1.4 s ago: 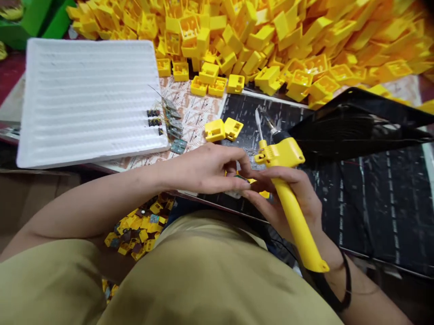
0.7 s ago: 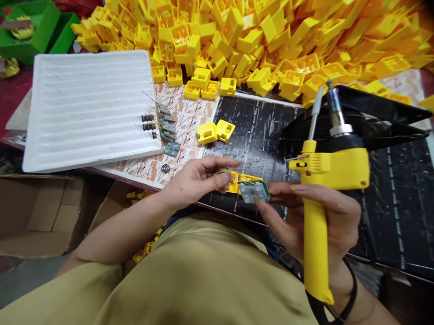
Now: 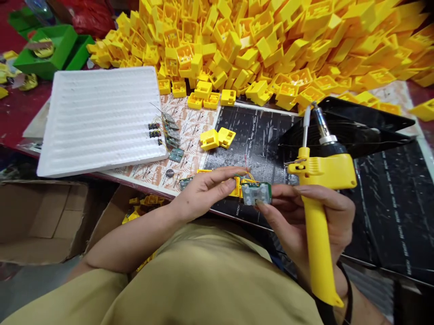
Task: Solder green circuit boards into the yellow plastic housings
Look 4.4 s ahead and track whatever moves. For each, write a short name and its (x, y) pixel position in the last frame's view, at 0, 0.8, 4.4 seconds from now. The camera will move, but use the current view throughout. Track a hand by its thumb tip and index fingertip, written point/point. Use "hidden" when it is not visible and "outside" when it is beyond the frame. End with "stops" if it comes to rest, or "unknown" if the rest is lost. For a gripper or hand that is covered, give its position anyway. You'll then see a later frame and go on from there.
yellow soldering gun: (317, 188) (277, 187) (314, 224)
green circuit board: (256, 193) (234, 195) hidden
left hand: (240, 181)/(249, 177) (237, 177)/(234, 178) (220, 181)/(216, 184)
right hand: (257, 207)/(299, 188) (236, 211)/(255, 191) (309, 231)/(316, 217)

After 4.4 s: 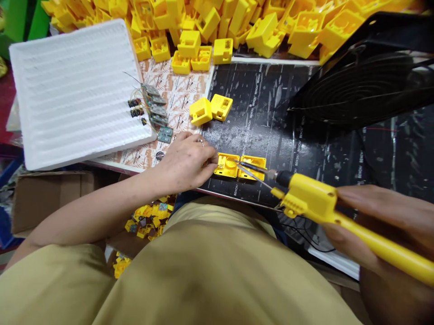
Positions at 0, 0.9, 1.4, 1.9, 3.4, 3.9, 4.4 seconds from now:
yellow soldering gun: (322, 206) (301, 207) (302, 202) hidden (300, 186) (306, 159) (290, 154)
yellow plastic housing: (227, 165) (227, 165) (227, 165) (227, 165) (227, 165) (227, 165) (131, 200)
left hand: (213, 161)/(210, 165) (217, 162)/(209, 166) (218, 163)/(212, 164) (216, 155)/(214, 156) (216, 157)/(210, 159) (213, 178)/(220, 134) (154, 172)/(160, 137)
right hand: (315, 213)/(326, 198) (299, 224)/(312, 220) (301, 215)/(306, 208) unknown

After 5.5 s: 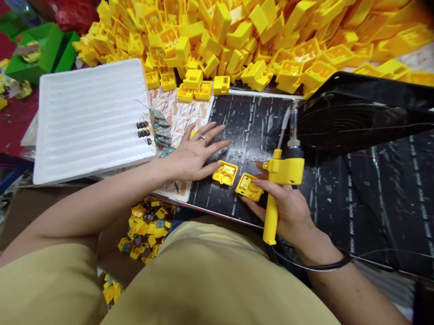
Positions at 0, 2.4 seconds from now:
yellow plastic housing: (225, 173) (231, 188)
yellow plastic housing: (195, 135) (211, 182)
green circuit board: (167, 152) (158, 135)
left hand: (215, 161)/(229, 143) (158, 135)/(160, 131)
right hand: (247, 196)/(254, 179) (256, 191)/(250, 178)

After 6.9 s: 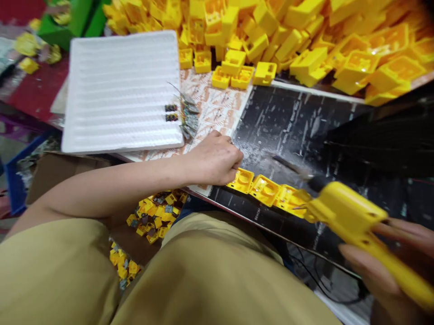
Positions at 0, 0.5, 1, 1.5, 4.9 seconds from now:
yellow soldering gun: hidden (341, 188) (359, 185) (390, 180) hidden
green circuit board: hidden hidden (211, 90) (294, 186) hidden
left hand: (232, 168)/(228, 171) (194, 102)/(187, 98) (208, 80)/(216, 77) (278, 178)/(293, 141) (251, 173)/(243, 172)

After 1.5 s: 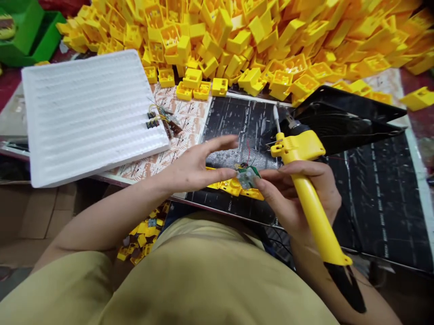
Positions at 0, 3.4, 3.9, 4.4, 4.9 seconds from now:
yellow soldering gun: (298, 161) hidden (273, 212) (322, 194) (279, 175)
left hand: (236, 172)/(243, 141) (221, 172)/(215, 173) (220, 171)/(214, 173) (221, 171)/(216, 172) (224, 195)/(231, 174)

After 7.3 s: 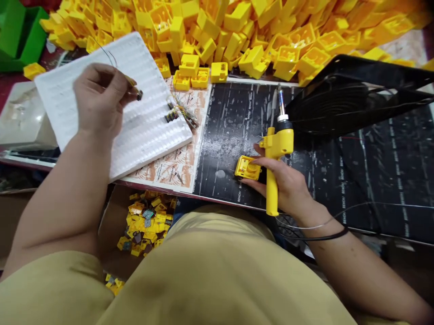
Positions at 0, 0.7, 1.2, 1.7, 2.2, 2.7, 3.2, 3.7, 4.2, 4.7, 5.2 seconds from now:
yellow soldering gun: (275, 152) (282, 155) (291, 175) (303, 200) (310, 201) (305, 202) (299, 204) (294, 205) (307, 207) (312, 199) (301, 205)
yellow plastic housing: (248, 168) (239, 171) stops
green circuit board: (132, 91) (224, 166) hidden hidden hidden hidden hidden hidden hidden hidden hidden
left hand: (127, 68)/(124, 71) (222, 164)/(226, 163) (225, 164)/(226, 164) (228, 164)/(223, 165) (227, 163)/(224, 165) (227, 162)/(227, 161) (224, 172)/(221, 176) (224, 172)/(222, 174) (224, 171)/(222, 174) (223, 171)/(221, 173) (227, 173)/(221, 174)
right hand: (245, 181)/(252, 164) (252, 189)/(257, 168) unknown

